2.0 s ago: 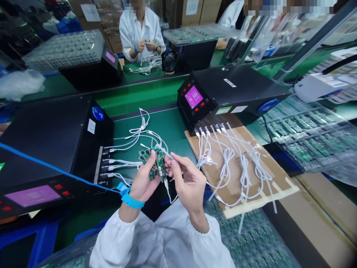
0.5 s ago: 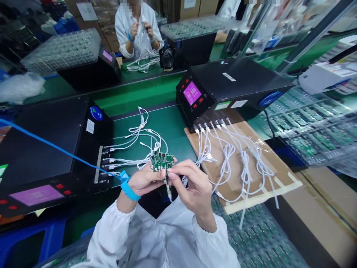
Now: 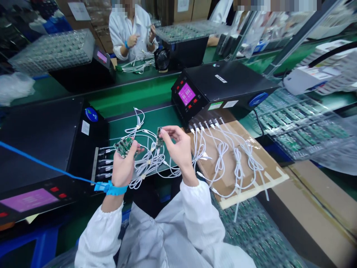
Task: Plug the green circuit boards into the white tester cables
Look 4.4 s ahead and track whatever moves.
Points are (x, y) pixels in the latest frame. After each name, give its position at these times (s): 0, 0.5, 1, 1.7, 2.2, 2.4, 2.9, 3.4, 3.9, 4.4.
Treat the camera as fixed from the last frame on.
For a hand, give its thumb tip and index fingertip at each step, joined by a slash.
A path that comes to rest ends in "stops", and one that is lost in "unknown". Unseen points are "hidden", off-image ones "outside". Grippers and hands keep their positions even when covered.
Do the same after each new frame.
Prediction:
green circuit board: (124, 146) (147, 156) (160, 148) (154, 140) (158, 140) (159, 139) (161, 140) (164, 144) (166, 144) (155, 138)
white tester cable: (146, 165) (154, 156) stops
left hand: (140, 141)/(136, 140) (159, 150)/(161, 149) (171, 142)/(169, 142) (162, 135)/(161, 135) (165, 136)/(169, 135) (166, 137)/(171, 137) (176, 137)/(175, 140) (177, 143)/(169, 131) (179, 142)/(171, 131) (165, 132)/(159, 128)
right hand: (162, 130)/(161, 130) (183, 162)/(176, 154) (177, 171)/(173, 168) (179, 159)/(178, 153) (183, 160)/(178, 153) (179, 164)/(173, 156) (178, 164)/(171, 159) (179, 160)/(172, 159) (181, 160)/(173, 160) (181, 162)/(173, 159)

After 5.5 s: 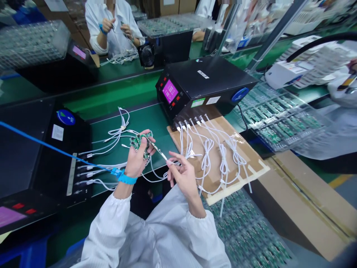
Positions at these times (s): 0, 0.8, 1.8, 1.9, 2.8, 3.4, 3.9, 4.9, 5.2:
green circuit board: (155, 147) (165, 151) (167, 154) (167, 154) (162, 144) stops
green circuit board: hidden hidden hidden hidden (143, 157) (174, 163) (181, 159) stops
green circuit board: (139, 143) (152, 145) (157, 148) (157, 148) (136, 160) (164, 159) (167, 156) (166, 158) (166, 159)
white tester cable: (186, 152) (189, 148) (192, 148) (192, 148) (195, 152) stops
left hand: (146, 135)/(149, 131) (165, 142)/(165, 138) (170, 147)/(169, 143) (170, 148)/(169, 144) (145, 147)/(148, 144) (178, 153)/(172, 147) (180, 149)/(173, 147) (178, 152)/(170, 145) (179, 154)/(169, 144)
right hand: (166, 161)/(166, 152) (170, 146)/(167, 143) (169, 146)/(168, 146) (169, 145)/(167, 146) (172, 161)/(168, 153) (210, 184)/(198, 178) (203, 175)/(202, 171) (200, 170)/(199, 171) (200, 170)/(198, 170)

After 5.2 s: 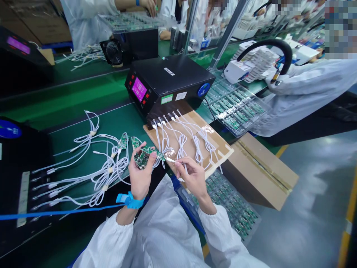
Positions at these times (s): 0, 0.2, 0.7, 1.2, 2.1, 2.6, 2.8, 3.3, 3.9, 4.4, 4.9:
green circuit board: (157, 154) (158, 154) (160, 155) (164, 159) (169, 161) (169, 161) (168, 161) (168, 162) (167, 165) (167, 165) hidden
green circuit board: hidden hidden hidden hidden hidden hidden hidden hidden hidden (151, 166) (170, 160)
green circuit board: (142, 159) (143, 158) (143, 158) (149, 160) (155, 157) (154, 157) (153, 157) (147, 158) (140, 162) (145, 171) (163, 167)
white tester cable: (182, 147) (182, 146) (182, 143) (179, 140) (179, 138) (179, 139) (179, 144) (181, 146) (188, 143) stops
white tester cable: (198, 147) (198, 147) (198, 147) (198, 147) (198, 147) (198, 147) (198, 147) (198, 147) (198, 147) (205, 149) (219, 147)
left hand: (154, 151)/(144, 143) (154, 150)/(144, 142) (154, 149)/(151, 144) (160, 150)/(160, 149) (168, 152)/(165, 152) (167, 151)/(164, 153) (165, 151)/(162, 151) (161, 154)/(157, 152) (151, 157)/(149, 157) (148, 157)/(148, 149) (168, 152)/(165, 145)
right hand: (176, 163)/(174, 164) (175, 163)/(174, 164) (185, 148)/(187, 147) (166, 152)/(162, 152) (171, 154)/(165, 155) (175, 157)/(171, 145) (181, 168)/(179, 160) (180, 173)/(177, 172) (204, 191)/(188, 181) (205, 188)/(192, 185) (196, 175)/(192, 172)

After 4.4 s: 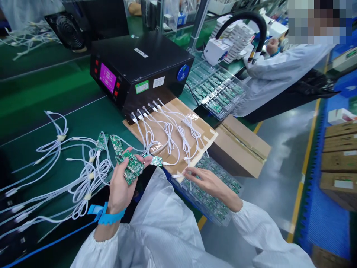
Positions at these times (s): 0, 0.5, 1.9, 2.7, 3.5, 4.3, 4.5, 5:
green circuit board: (136, 165) (155, 156) (156, 154) (163, 160) (168, 162) (169, 165) (169, 168) (176, 160)
green circuit board: (129, 172) (147, 165) (144, 161) (153, 163) (156, 162) (156, 163) (155, 164) (148, 166)
white tester cable: (185, 141) (192, 139) (186, 142) (180, 135) (179, 133) (178, 134) (178, 139) (180, 143)
left hand: (129, 156)/(130, 146) (150, 148)/(147, 141) (160, 156)/(148, 139) (157, 150)/(160, 148) (164, 153)/(165, 150) (164, 153)/(166, 155) (163, 153)/(164, 158) (149, 153)/(157, 151)
right hand: (194, 175)/(182, 174) (183, 165)/(179, 163) (171, 167)/(167, 168) (168, 155)/(162, 145) (172, 154)/(167, 153) (177, 162)/(174, 149) (181, 173)/(181, 160) (188, 169)/(184, 168)

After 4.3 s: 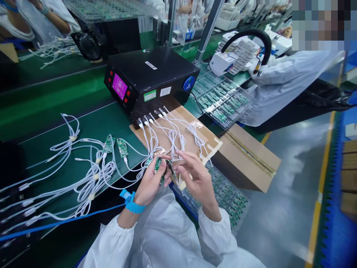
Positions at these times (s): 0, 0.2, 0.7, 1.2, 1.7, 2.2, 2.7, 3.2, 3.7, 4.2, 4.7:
green circuit board: (172, 170) (173, 175) (180, 167) (177, 171) (174, 175) stops
green circuit board: (160, 168) (158, 168) (151, 170) (167, 170) (180, 157) (184, 157) (184, 158) (184, 160) (190, 158) (198, 157) (199, 159)
white tester cable: (182, 141) (183, 146) (184, 150) (187, 143) stops
white tester cable: (198, 138) (198, 138) (198, 138) (198, 138) (202, 139) (205, 141) (205, 141) (205, 141) (205, 141) (202, 137) (203, 138)
left hand: (167, 159)/(170, 161) (166, 159)/(168, 164) (153, 157)/(161, 156) (157, 162)/(160, 153) (176, 158)/(171, 148) (179, 155)/(172, 147) (181, 158)/(174, 148) (183, 161)/(175, 150) (190, 161)/(182, 150) (198, 157)/(190, 151) (196, 155)/(191, 152)
right hand: (180, 168)/(177, 156) (183, 180)/(184, 167) (191, 177)/(187, 175) (184, 182)/(179, 178) (199, 166)/(193, 161) (199, 167)/(194, 162) (199, 165)/(194, 159) (197, 167)/(193, 161) (212, 160)/(215, 159) (203, 149)/(198, 146) (198, 153)/(198, 151)

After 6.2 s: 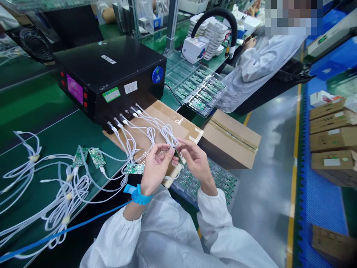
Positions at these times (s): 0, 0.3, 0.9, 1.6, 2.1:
green circuit board: (177, 154) (175, 153) (170, 158) (157, 165) (157, 165)
white tester cable: (171, 134) (170, 135) (173, 136) (161, 143) (161, 143)
left hand: (177, 148)/(170, 147) (171, 147)/(170, 143) (104, 116)/(92, 105) (78, 121)/(84, 120) outside/(41, 230)
right hand: (179, 152)/(175, 144) (181, 164)/(179, 163) (180, 162)/(178, 156) (167, 190)/(160, 190) (135, 202)/(139, 205)

